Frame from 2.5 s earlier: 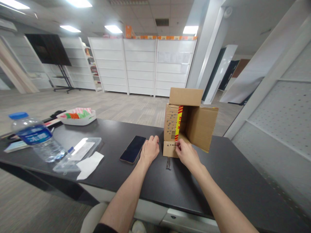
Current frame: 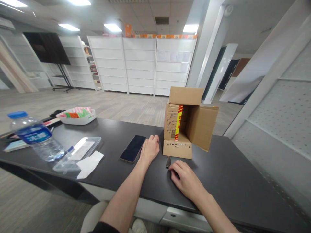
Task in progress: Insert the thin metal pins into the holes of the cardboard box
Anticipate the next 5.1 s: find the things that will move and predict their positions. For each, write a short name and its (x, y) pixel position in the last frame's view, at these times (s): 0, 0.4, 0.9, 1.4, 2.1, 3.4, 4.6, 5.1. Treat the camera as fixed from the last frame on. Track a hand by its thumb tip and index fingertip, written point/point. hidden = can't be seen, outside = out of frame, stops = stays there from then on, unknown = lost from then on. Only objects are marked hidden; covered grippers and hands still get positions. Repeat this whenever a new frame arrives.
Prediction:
right hand: (174, 171)/(169, 173) (173, 170)/(166, 167) (171, 171)/(165, 168) (170, 169)/(166, 167) (170, 168)/(166, 167) (169, 167)/(167, 166) (179, 145)/(178, 145) (180, 143)/(178, 144)

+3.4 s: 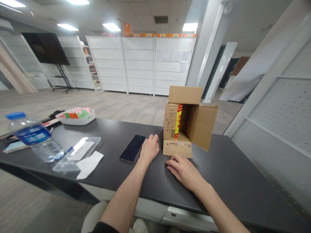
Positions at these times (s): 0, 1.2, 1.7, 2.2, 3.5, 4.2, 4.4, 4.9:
thin metal pin: (177, 144) (177, 144) (178, 144) (178, 144) (173, 163) stops
right hand: (169, 167)/(167, 165) (179, 144)/(177, 144) (179, 143)/(178, 144) (179, 144)/(178, 145) (180, 166)/(176, 167) (177, 170)/(173, 170) stops

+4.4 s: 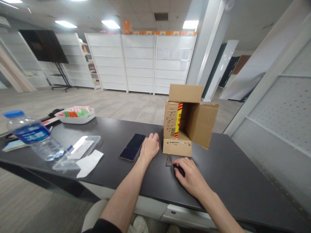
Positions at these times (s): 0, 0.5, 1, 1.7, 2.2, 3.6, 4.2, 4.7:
thin metal pin: (179, 142) (179, 142) (179, 142) (179, 142) (179, 145) (178, 143) (180, 145) (173, 161)
right hand: (178, 168)/(173, 167) (176, 167)/(172, 167) (175, 167)/(171, 167) (175, 166)/(173, 166) (182, 148)/(179, 146) (179, 143)/(180, 144) (181, 144)/(181, 145) (177, 167)/(176, 169)

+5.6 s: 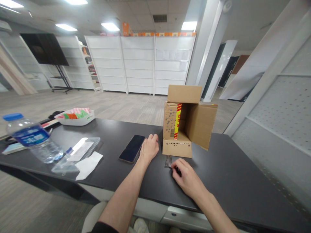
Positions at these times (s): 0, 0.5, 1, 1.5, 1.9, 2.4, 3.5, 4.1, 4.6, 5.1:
thin metal pin: (181, 144) (181, 144) (181, 144) (181, 144) (181, 144) (181, 144) (182, 142) (183, 145) (175, 163) (173, 163)
right hand: (176, 170)/(172, 171) (175, 169)/(172, 170) (183, 150)/(181, 149) (182, 145)/(181, 146) (182, 144)/(181, 145) (183, 143)/(181, 146) (182, 142)/(179, 142) (183, 145)/(183, 146) (179, 166)/(177, 169) (176, 169)/(172, 171)

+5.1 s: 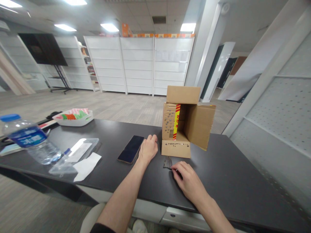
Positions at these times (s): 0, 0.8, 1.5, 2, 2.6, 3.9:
right hand: (175, 170)/(171, 171) (175, 170)/(172, 169) (174, 170)/(171, 168) (173, 169)/(171, 168) (173, 168)/(171, 167) (167, 172)/(162, 164)

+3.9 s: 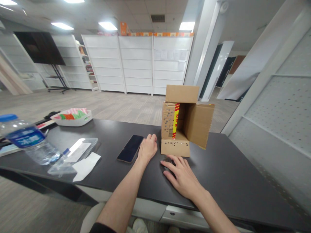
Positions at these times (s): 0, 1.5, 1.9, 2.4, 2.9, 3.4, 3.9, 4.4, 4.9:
right hand: (167, 171)/(161, 163) (167, 171)/(163, 165) (167, 172)/(163, 165) (166, 172)/(163, 166) (167, 171)/(163, 163) (175, 161)/(173, 155) (183, 146)/(183, 144) stops

